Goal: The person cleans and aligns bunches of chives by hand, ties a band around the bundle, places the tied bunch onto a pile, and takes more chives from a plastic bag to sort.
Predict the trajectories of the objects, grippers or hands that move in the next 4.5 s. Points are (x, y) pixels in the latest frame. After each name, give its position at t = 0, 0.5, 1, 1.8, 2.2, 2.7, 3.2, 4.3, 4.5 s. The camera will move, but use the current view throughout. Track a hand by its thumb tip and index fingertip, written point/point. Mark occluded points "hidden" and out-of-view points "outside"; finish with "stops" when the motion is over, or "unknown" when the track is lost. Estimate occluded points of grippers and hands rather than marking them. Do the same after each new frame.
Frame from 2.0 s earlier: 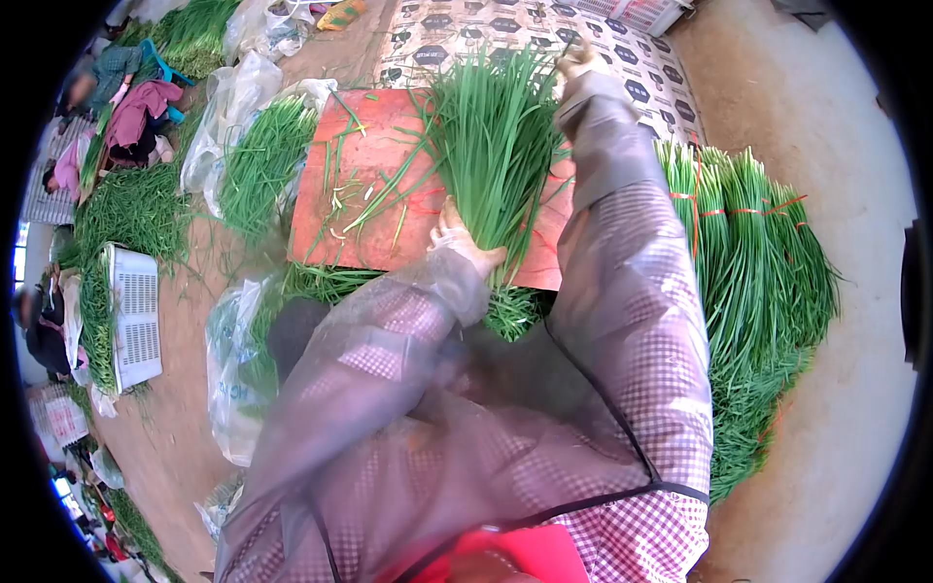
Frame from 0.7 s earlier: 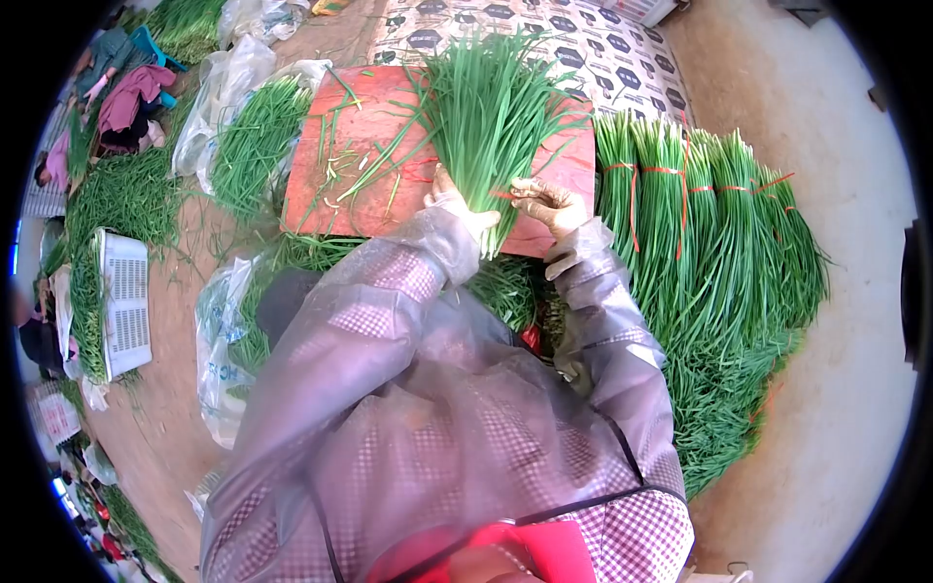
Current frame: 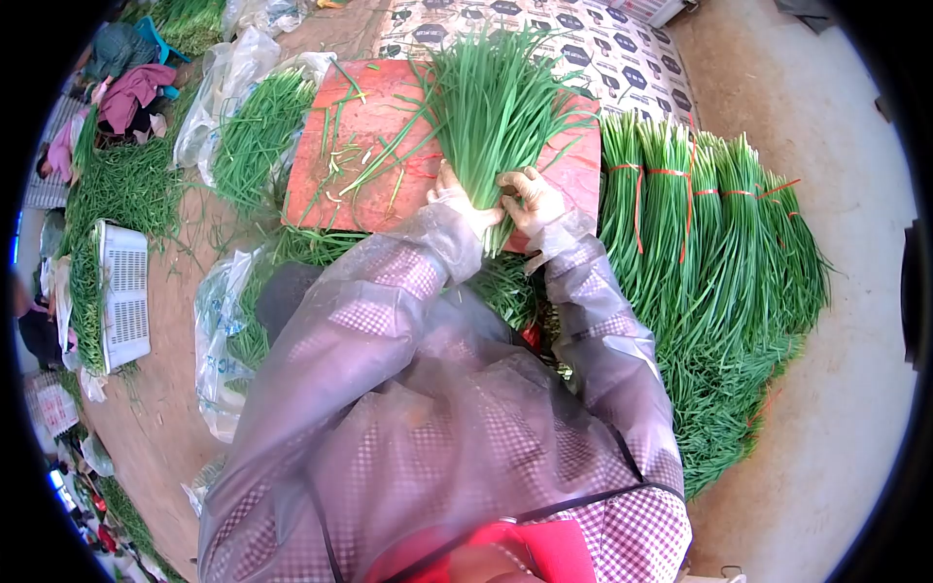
red plastic tie band: (504, 194) (506, 198) (506, 195) hidden hidden (420, 169) (426, 169) (433, 159) (435, 154)
left hand: (500, 216)/(439, 164) (499, 216)/(439, 164) (496, 216)/(439, 164) (489, 216)/(445, 169) (450, 201)/(427, 175) (407, 176)/(404, 169) (414, 171)/(417, 168) (416, 158)/(420, 156) (430, 167)/(429, 154)
right hand: (509, 202)/(502, 184) (510, 201)/(511, 181) (514, 193)/(511, 182) (465, 180)/(460, 168) (431, 162)/(437, 156) (431, 163)/(441, 164) (433, 164)/(442, 163) (438, 173)/(432, 161) (440, 158)/(436, 159)

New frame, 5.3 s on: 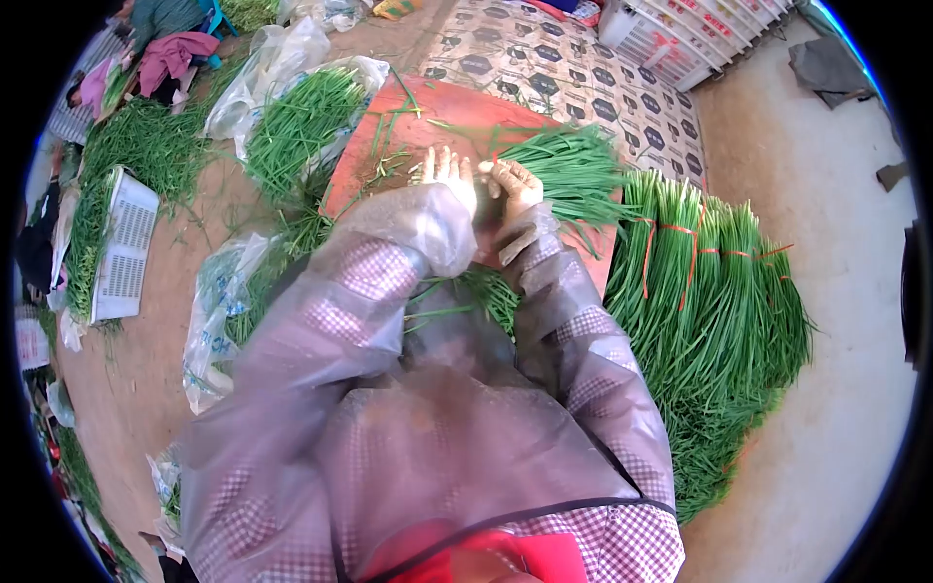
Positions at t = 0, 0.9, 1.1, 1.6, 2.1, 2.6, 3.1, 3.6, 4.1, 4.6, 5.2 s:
bunch of green chives: (542, 172) (577, 191) (615, 166) (591, 166) (541, 195) (529, 201) (523, 207) (528, 204) stops
red plastic tie band: (491, 160) hidden hidden (450, 188) (447, 188) (443, 188) (460, 223) (464, 242) (471, 270) (471, 276) (475, 277)
left hand: (466, 213)/(466, 159) (505, 223)/(504, 190) (513, 204)/(525, 178) (496, 223)/(486, 178) (442, 210)/(458, 151) (452, 226)/(457, 188) (452, 240)/(457, 184) (472, 248)/(466, 173) (514, 207)/(488, 171) (511, 198)/(490, 174) (511, 196)/(489, 174)
right hand: (493, 169)/(488, 171) (491, 139)/(483, 144) (514, 137)/(498, 137) (481, 162)/(479, 169) (480, 124)/(477, 127) (444, 195)/(437, 193) (434, 273)/(428, 268) (558, 232)/(559, 233) (587, 235)/(582, 242) (595, 219)/(592, 218) (616, 211)/(618, 214)

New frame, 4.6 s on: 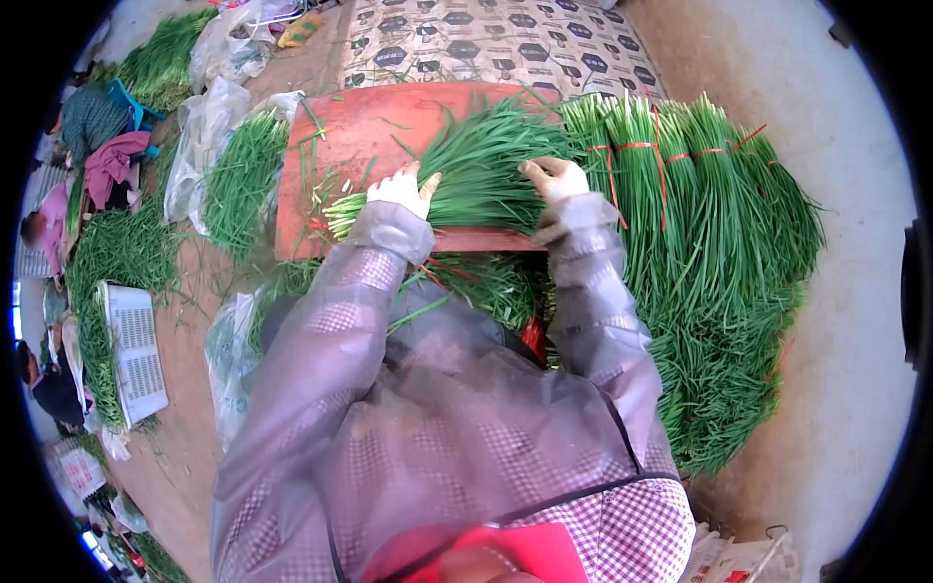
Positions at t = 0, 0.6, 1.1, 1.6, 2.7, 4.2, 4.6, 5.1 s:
right hand: (528, 167)/(528, 167) (557, 150)/(563, 152) (514, 185)/(519, 180) (505, 167)/(498, 166) (516, 156)/(514, 165) (511, 129)/(493, 109) (528, 134)/(525, 142) (553, 143)/(553, 144)

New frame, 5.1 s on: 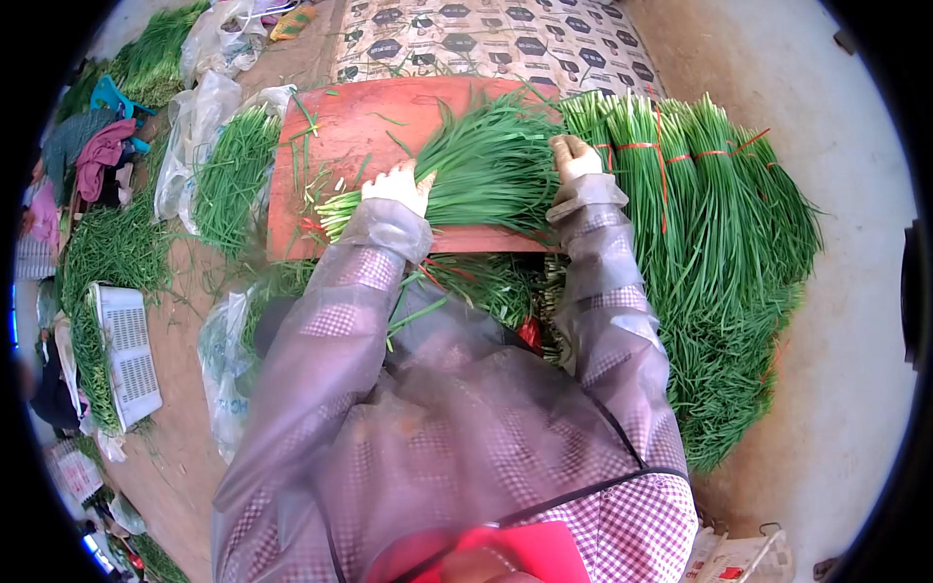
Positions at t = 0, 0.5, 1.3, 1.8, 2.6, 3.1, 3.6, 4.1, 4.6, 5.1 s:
bunch of green chives: (464, 175) (462, 176) (465, 173) (471, 170) (448, 186) (447, 170) (308, 267) (248, 394) (255, 425) (238, 361)
red plastic tie band: (426, 270) (426, 271) (421, 270) (422, 266) (411, 261) (395, 194) (285, 233) (234, 366) (240, 396) (219, 350)
left hand: (431, 176)/(408, 161) (432, 177)/(409, 162) (433, 178)/(408, 160) (437, 189)/(408, 158) (432, 193)/(401, 159) (259, 225)/(258, 207) (307, 304)/(262, 207) (247, 430)/(210, 322) (262, 450)/(204, 349) (243, 367)/(194, 304)
right hand: (554, 142)/(554, 143) (529, 137)/(525, 149) (572, 158)/(553, 173) (513, 217)/(519, 181) (467, 217)/(466, 146) (448, 190)/(427, 144) (340, 318)/(294, 221) (96, 423)/(53, 351) (83, 420)/(80, 414) unknown

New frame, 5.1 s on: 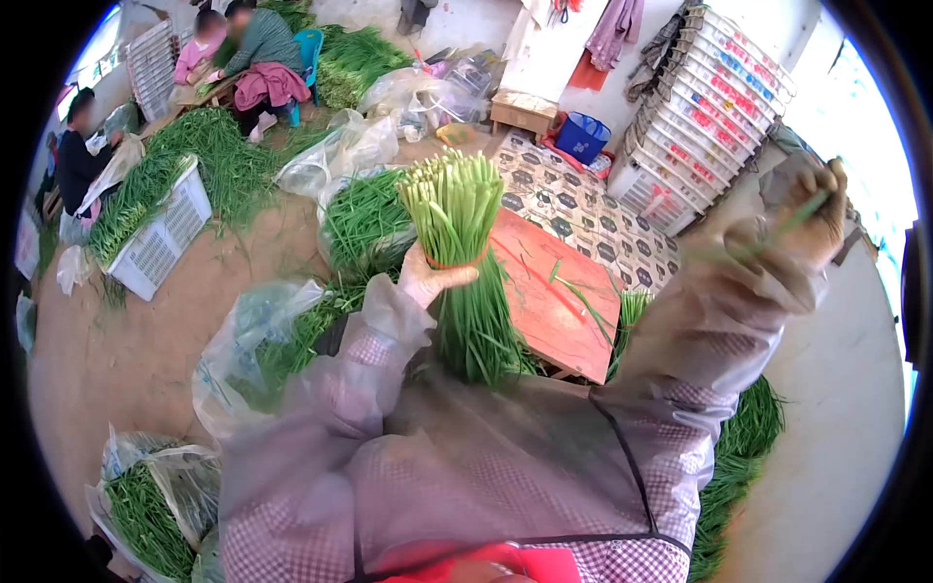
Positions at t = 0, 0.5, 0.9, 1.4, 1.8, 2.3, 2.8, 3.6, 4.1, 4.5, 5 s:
bunch of green chives: (464, 277) (475, 242) (479, 242) (485, 255) (481, 250) (479, 243) (453, 226) (412, 214) (403, 204) (459, 207) (540, 260)
red plastic tie band: (458, 262) (471, 228) (465, 233) (475, 239) (460, 228) (474, 230) (434, 177) (363, 165) (377, 156) (435, 157) (577, 246)
left hand: (477, 279)/(464, 230) (495, 236)/(473, 188) (491, 224)/(476, 182) (507, 252)/(477, 197) (444, 195)/(473, 183) (484, 218)/(475, 184) (452, 180)/(449, 159) (372, 173)/(386, 175) (381, 176)/(375, 167) (427, 178)/(432, 162) (550, 254)/(562, 218)
right hand: (842, 186)/(836, 173) (536, 230)/(537, 207) (483, 205)/(497, 183) (483, 167)/(492, 174) (475, 224)/(480, 218) (491, 272)/(487, 268) (485, 274)/(512, 205) (527, 245)/(512, 222) (495, 322)/(495, 316) (464, 280)/(469, 263) (535, 336)/(613, 266)

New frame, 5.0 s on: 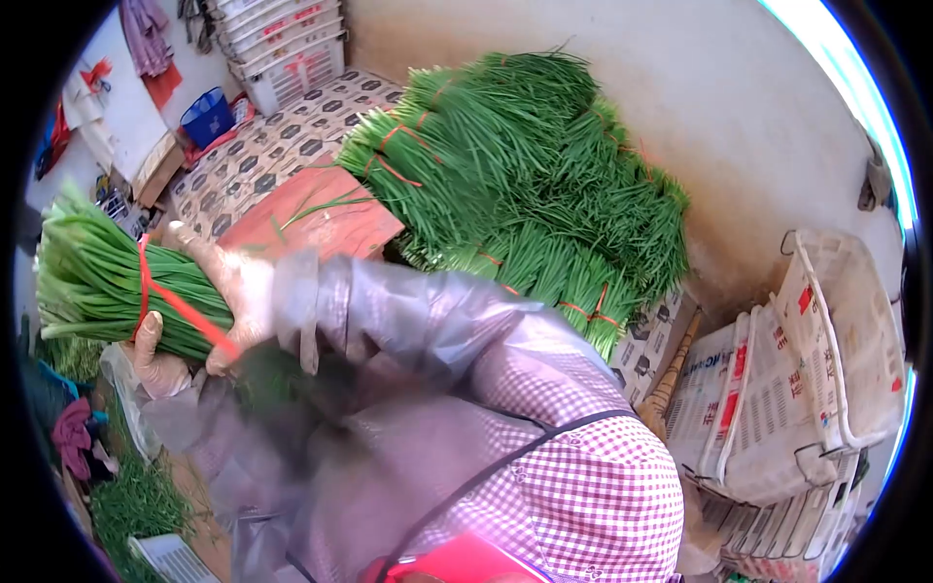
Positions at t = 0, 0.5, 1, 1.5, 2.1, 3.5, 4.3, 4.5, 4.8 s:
bunch of green chives: (182, 299) (255, 182) (375, 102) (560, 104) (530, 100) hidden hidden hidden hidden
red plastic tie band: (146, 280) (255, 104) outside (602, 55) hidden hidden hidden hidden hidden
red plastic tie band: hidden hidden hidden hidden hidden hidden (304, 251) (306, 250) (267, 280)
left hand: (150, 315)/(133, 272) (308, 246)/(271, 206) (432, 180)/(388, 123) (269, 223)/(263, 201) (212, 292)/(209, 273) (189, 488)/(186, 474) (193, 477)/(191, 466) (191, 474)/(190, 464) (197, 524)/(195, 512)
right hand: (221, 372)/(177, 235) (295, 236)/(302, 136) (424, 196)/(422, 142) (569, 97)/(568, 100) (439, 303)/(437, 307) (242, 202)/(246, 197) (328, 232)/(320, 228) (323, 231)/(314, 229) (261, 269)/(259, 272)

